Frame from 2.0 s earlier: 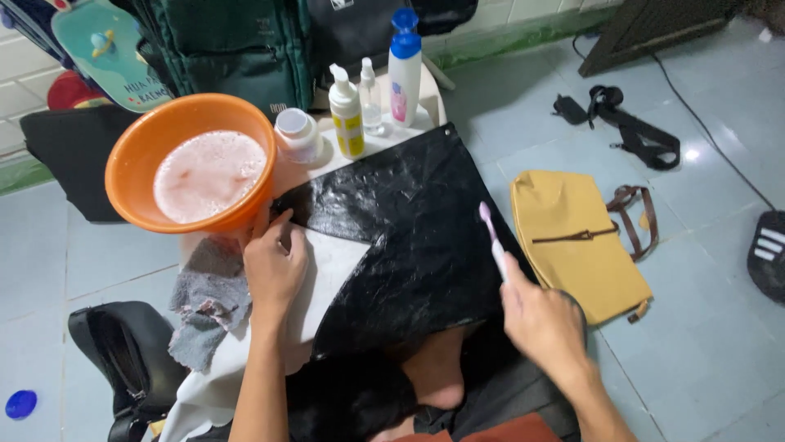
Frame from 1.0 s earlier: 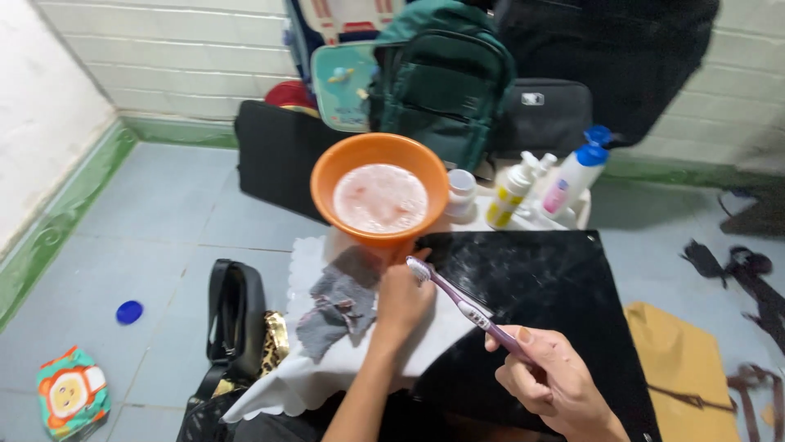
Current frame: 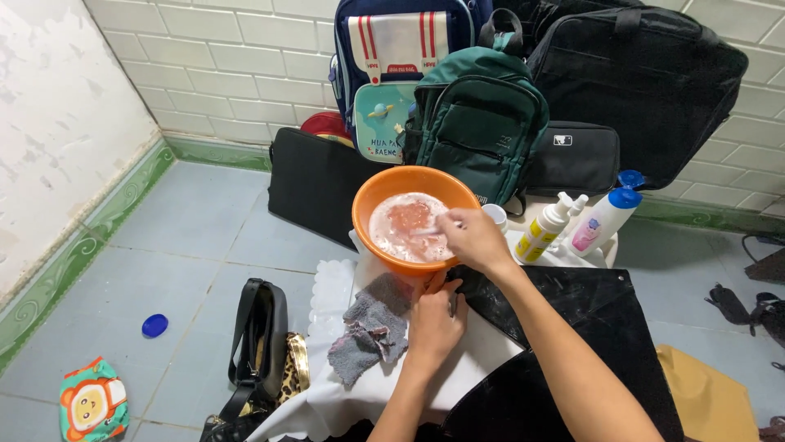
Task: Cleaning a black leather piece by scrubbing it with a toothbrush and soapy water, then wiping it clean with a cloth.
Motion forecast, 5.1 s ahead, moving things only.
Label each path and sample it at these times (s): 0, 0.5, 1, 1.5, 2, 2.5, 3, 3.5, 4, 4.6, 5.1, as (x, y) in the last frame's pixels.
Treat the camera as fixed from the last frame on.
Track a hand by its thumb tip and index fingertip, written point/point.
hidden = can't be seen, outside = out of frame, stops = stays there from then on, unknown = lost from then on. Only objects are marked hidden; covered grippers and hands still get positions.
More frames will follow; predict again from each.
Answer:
purple and white toothbrush: (437, 231) (449, 229) (485, 230) (477, 225) (498, 213) (509, 222) (483, 274) (452, 291) (443, 301) (443, 300) (443, 311)
left hand: (460, 292)/(459, 296) (460, 293)/(454, 310) (461, 297)/(457, 299) (462, 298)/(457, 304) (462, 298)/(458, 298) (464, 298)/(456, 313) (463, 299)/(464, 282) (459, 311)/(457, 303) (446, 317)/(443, 305) (446, 319)/(441, 305) (402, 358)/(393, 330)
right hand: (441, 217)/(440, 222) (454, 217)/(451, 224) (520, 225)/(499, 233) (497, 242)/(491, 228) (514, 242)/(506, 224) (529, 255)/(517, 235) (509, 292)/(482, 287) (462, 339)/(453, 327) (440, 359)/(448, 330) (448, 361)/(454, 329) (478, 376)/(480, 345)

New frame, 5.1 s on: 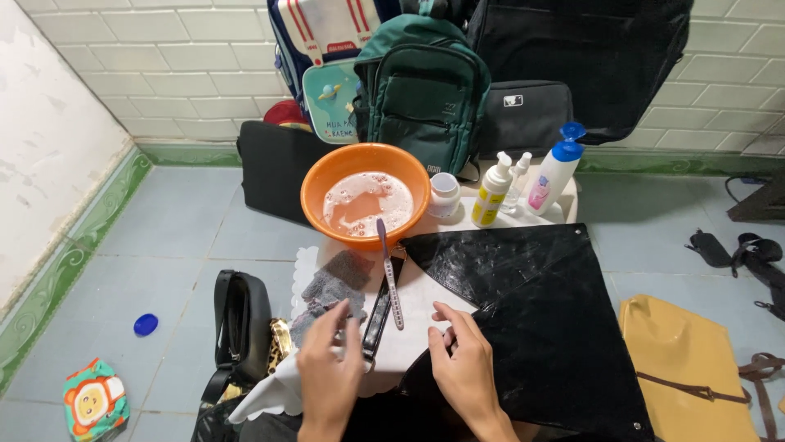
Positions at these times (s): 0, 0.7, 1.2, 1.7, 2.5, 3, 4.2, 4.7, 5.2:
gray and pink cloth: (305, 328) (305, 328) (333, 339) (379, 346) (434, 358) (448, 369) (474, 366) (484, 366) (480, 363)
small gray cloth: (331, 300) (329, 302) (317, 294) (301, 289) (316, 289) (326, 290) (308, 222) (315, 218) (312, 215)
left hand: (357, 325)/(348, 300) (318, 304)/(323, 294) (305, 295)/(317, 285) (287, 298)/(299, 281) (292, 278)/(319, 276) (330, 311)/(322, 286) (307, 218)/(317, 218) (317, 212)/(323, 204) (299, 226)/(320, 209)
right hand: (432, 334)/(433, 305) (399, 356)/(392, 332) (337, 350)/(348, 319) (393, 347)/(383, 332) (453, 354)/(435, 344) (467, 364)/(449, 353) (494, 363)/(480, 348) (503, 366)/(488, 350) (498, 361)/(479, 347)

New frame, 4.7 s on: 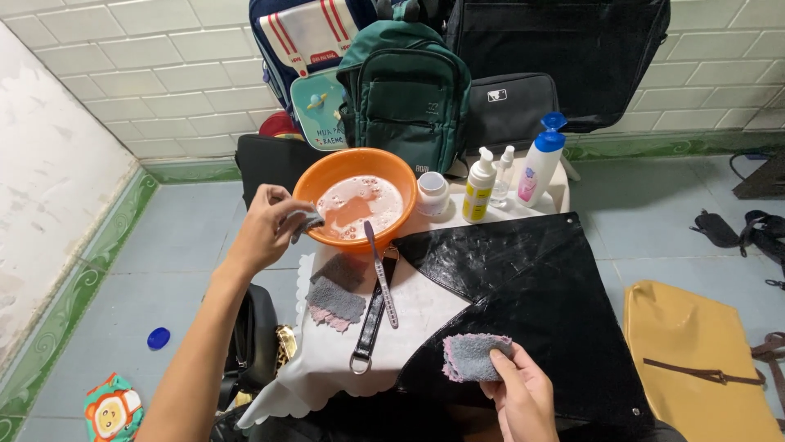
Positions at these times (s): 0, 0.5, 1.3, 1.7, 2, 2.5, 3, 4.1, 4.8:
gray and pink cloth: (476, 357) (470, 353) (449, 388) (470, 367) (503, 366) (503, 363) (523, 387) (444, 242) (491, 273)
left hand: (305, 217)/(311, 209) (289, 232)/(309, 214) (442, 394)/(447, 381) (449, 355)/(451, 347) (481, 351)/(483, 317) (488, 390)/(508, 353) (483, 378)/(482, 353) (424, 266)/(420, 234) (419, 267)/(415, 250)
right hand: (497, 356)/(482, 342) (490, 352)/(472, 339) (456, 383)/(445, 382) (487, 393)/(484, 399) (512, 392)/(508, 345) (520, 376)/(507, 369) (541, 385)/(545, 383) (436, 272)/(415, 249) (498, 304)/(478, 284)

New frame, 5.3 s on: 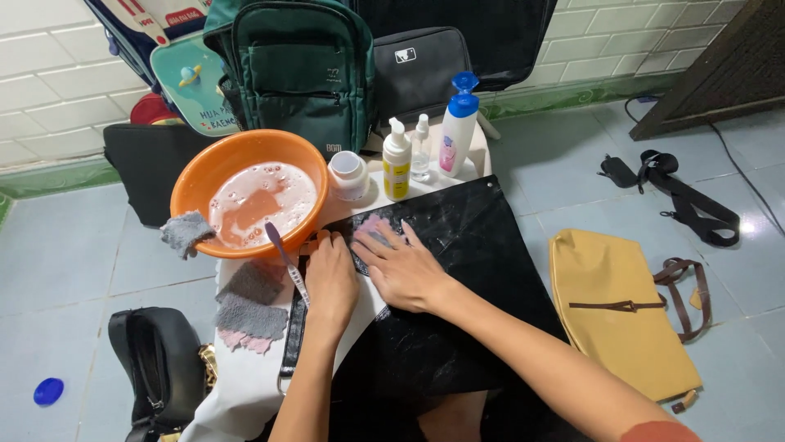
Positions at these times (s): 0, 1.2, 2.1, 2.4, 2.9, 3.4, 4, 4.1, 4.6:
gray and pink cloth: (373, 236) (438, 223) (467, 198) (433, 221) (472, 181) (490, 199) (567, 260) (567, 261) (583, 289)
left hand: (345, 264)/(336, 238) (397, 260)/(353, 225) (403, 262)/(363, 221) (403, 261)/(363, 219) (404, 260)/(363, 218) (404, 261)/(363, 217) (402, 260)/(360, 218) (401, 260)/(359, 217) (501, 399)/(485, 341)
right hand: (374, 267)/(356, 244) (421, 257)/(419, 228) (458, 229)/(447, 204) (429, 247)/(414, 226) (463, 197)/(456, 183) (490, 200)/(489, 216) (600, 246)/(574, 246) (600, 253)/(578, 250) (629, 294)/(586, 270)

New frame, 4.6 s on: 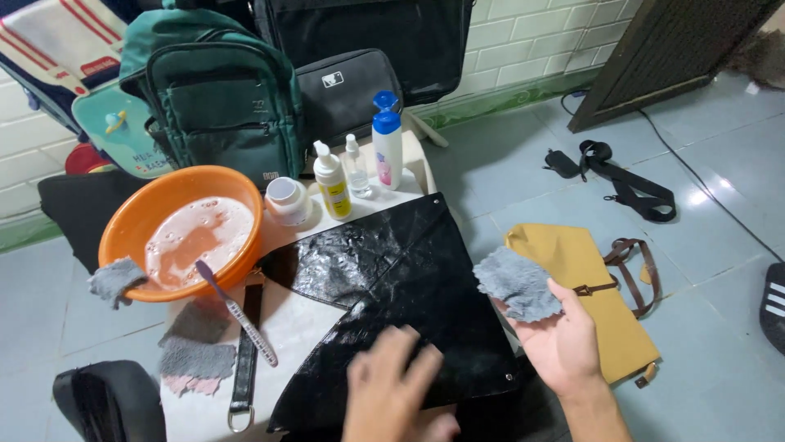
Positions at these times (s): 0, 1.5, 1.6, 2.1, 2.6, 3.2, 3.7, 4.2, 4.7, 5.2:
gray and pink cloth: (516, 285) (424, 338) (387, 351) (317, 380) (298, 405) (350, 329) outside (375, 338) (388, 304) (397, 391)
black leather piece: (395, 301) (395, 301) (395, 301) (397, 309) (400, 309) stops
left hand: (453, 407)/(432, 350) outside/(386, 422) outside (283, 438)/(324, 410) (290, 421)/(323, 412) (304, 421)/(347, 392) (301, 420)/(356, 396) (331, 408)/(373, 382) (328, 404)/(373, 375) (324, 407)/(371, 389)
right hand: (554, 284)/(518, 266) (433, 331)/(418, 319) (398, 343)/(383, 325) (326, 391)/(310, 369) (317, 427)/(291, 419) (360, 350)/(344, 339) outside (380, 342)/(364, 330) (402, 307)/(387, 295) (423, 403)/(392, 394)

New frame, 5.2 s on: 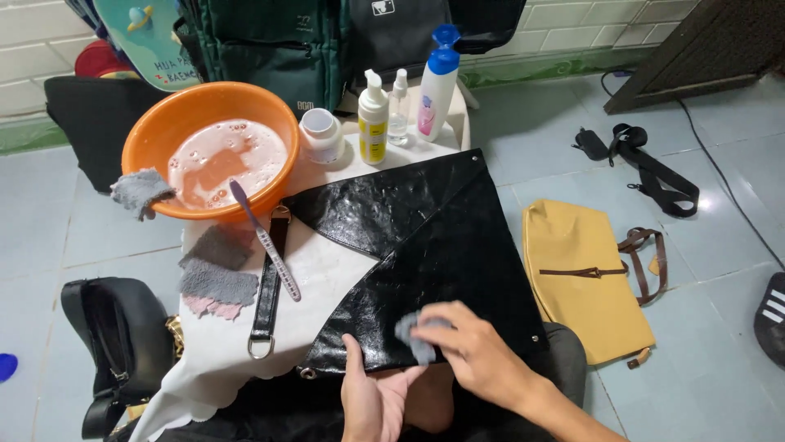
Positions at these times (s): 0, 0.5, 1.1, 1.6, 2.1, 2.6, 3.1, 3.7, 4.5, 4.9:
gray and pink cloth: (418, 334) (431, 226) (449, 297) (423, 242) (458, 181) (404, 207) (494, 166) (479, 290) (482, 312) (465, 178)
left hand: (342, 339)/(385, 330) (424, 399)/(436, 384) (405, 240)/(407, 227) (404, 240)/(407, 232) (401, 244)/(406, 229) (400, 245)/(403, 225) (401, 240)/(404, 219) (405, 242)/(409, 217) (404, 240)/(409, 216) (441, 189)/(451, 174)
right hand: (442, 348)/(413, 336) (444, 235)/(428, 221) (464, 293)/(443, 301) (429, 256)/(418, 244) (468, 194)/(459, 188) (422, 222)/(402, 212) (504, 175)/(497, 161) (495, 281)/(476, 296) (506, 304)/(486, 312) (476, 182)/(467, 182)

